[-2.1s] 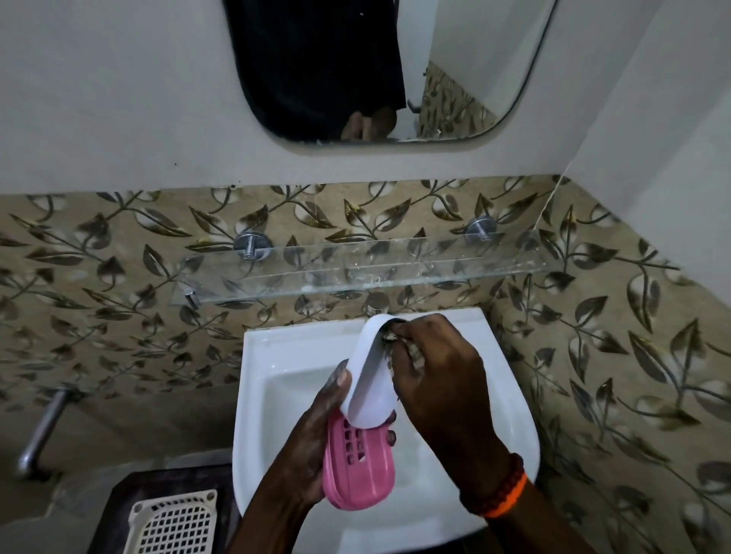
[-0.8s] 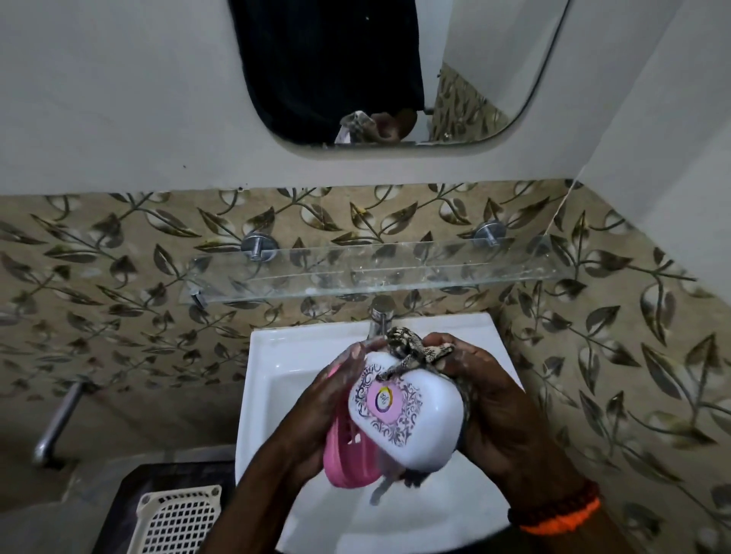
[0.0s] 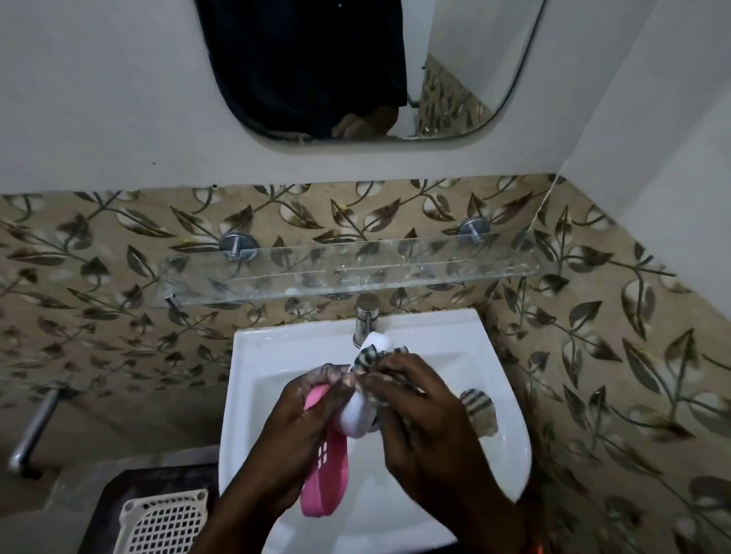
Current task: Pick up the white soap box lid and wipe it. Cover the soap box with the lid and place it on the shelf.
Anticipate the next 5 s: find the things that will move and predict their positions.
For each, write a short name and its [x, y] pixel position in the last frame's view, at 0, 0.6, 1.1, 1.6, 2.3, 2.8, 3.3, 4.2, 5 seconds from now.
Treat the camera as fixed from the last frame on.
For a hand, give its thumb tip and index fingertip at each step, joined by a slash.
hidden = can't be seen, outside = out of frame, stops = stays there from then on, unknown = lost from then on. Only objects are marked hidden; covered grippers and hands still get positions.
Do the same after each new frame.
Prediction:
white soap box lid: [362, 394] [371, 397] [388, 350] [409, 337] [326, 405] [286, 401] [251, 397] [356, 394] [362, 396]
pink soap box base: [326, 455] [329, 448] [348, 427] [382, 461] [314, 501] [276, 497] [242, 492] [321, 397] [338, 413]
checkered rag: [394, 368] [390, 337] [413, 449] [424, 358] [385, 394] [274, 328] [273, 338] [303, 329] [303, 329]
left hand: [352, 377]/[359, 386] [363, 372]/[361, 392] [372, 351]/[366, 371] [378, 375]/[394, 381] [312, 419]/[303, 401] unknown
right hand: [386, 400]/[361, 377] [409, 367]/[379, 344] [407, 396]/[381, 389] [399, 400]/[384, 351] [375, 360]/[361, 349] [281, 338]/[284, 339] [280, 329]/[286, 341] [351, 394]/[361, 345] [355, 407]/[364, 349]

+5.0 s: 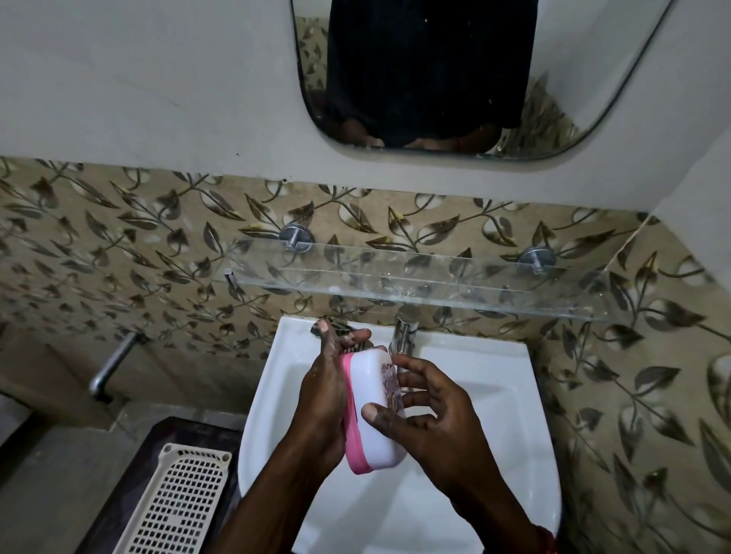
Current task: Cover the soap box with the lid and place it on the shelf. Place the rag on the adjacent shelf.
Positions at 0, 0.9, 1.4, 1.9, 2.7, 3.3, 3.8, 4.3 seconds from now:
white soap box lid: [379, 407] [385, 396] [419, 316] [409, 247] stops
pink soap box base: [354, 417] [362, 427] [407, 350] [408, 275] stops
checkered rag: [333, 329] [333, 329] [333, 329] [333, 329] [333, 329] [333, 329] [331, 330] [303, 342]
left hand: [324, 318]/[368, 337] [336, 319]/[371, 334] [384, 294]/[392, 281] [391, 279]/[387, 232] [387, 281]/[384, 235] [308, 369]/[314, 358] [332, 340]/[339, 322] [320, 336]/[312, 342]
right hand: [368, 416]/[389, 360] [360, 438]/[387, 356] [430, 369]/[451, 304] [431, 285]/[435, 230] [427, 283]/[440, 234] [330, 388]/[343, 387] [347, 356]/[359, 355] [337, 379]/[343, 368]

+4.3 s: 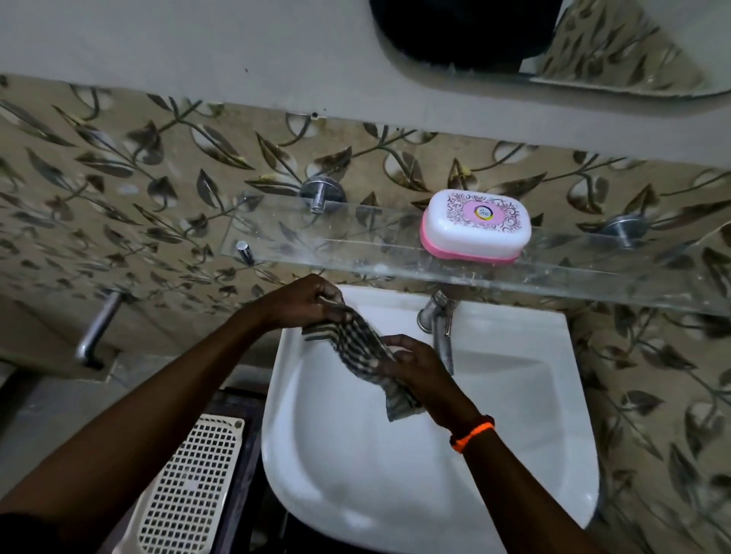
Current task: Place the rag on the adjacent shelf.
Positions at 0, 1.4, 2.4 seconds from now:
checkered rag: [363, 354] outside [119, 513]
left hand: [350, 315]/[340, 320] outside [141, 537]/[105, 550]
right hand: [373, 364]/[376, 349] [177, 414]/[178, 413] [188, 425]/[180, 414]

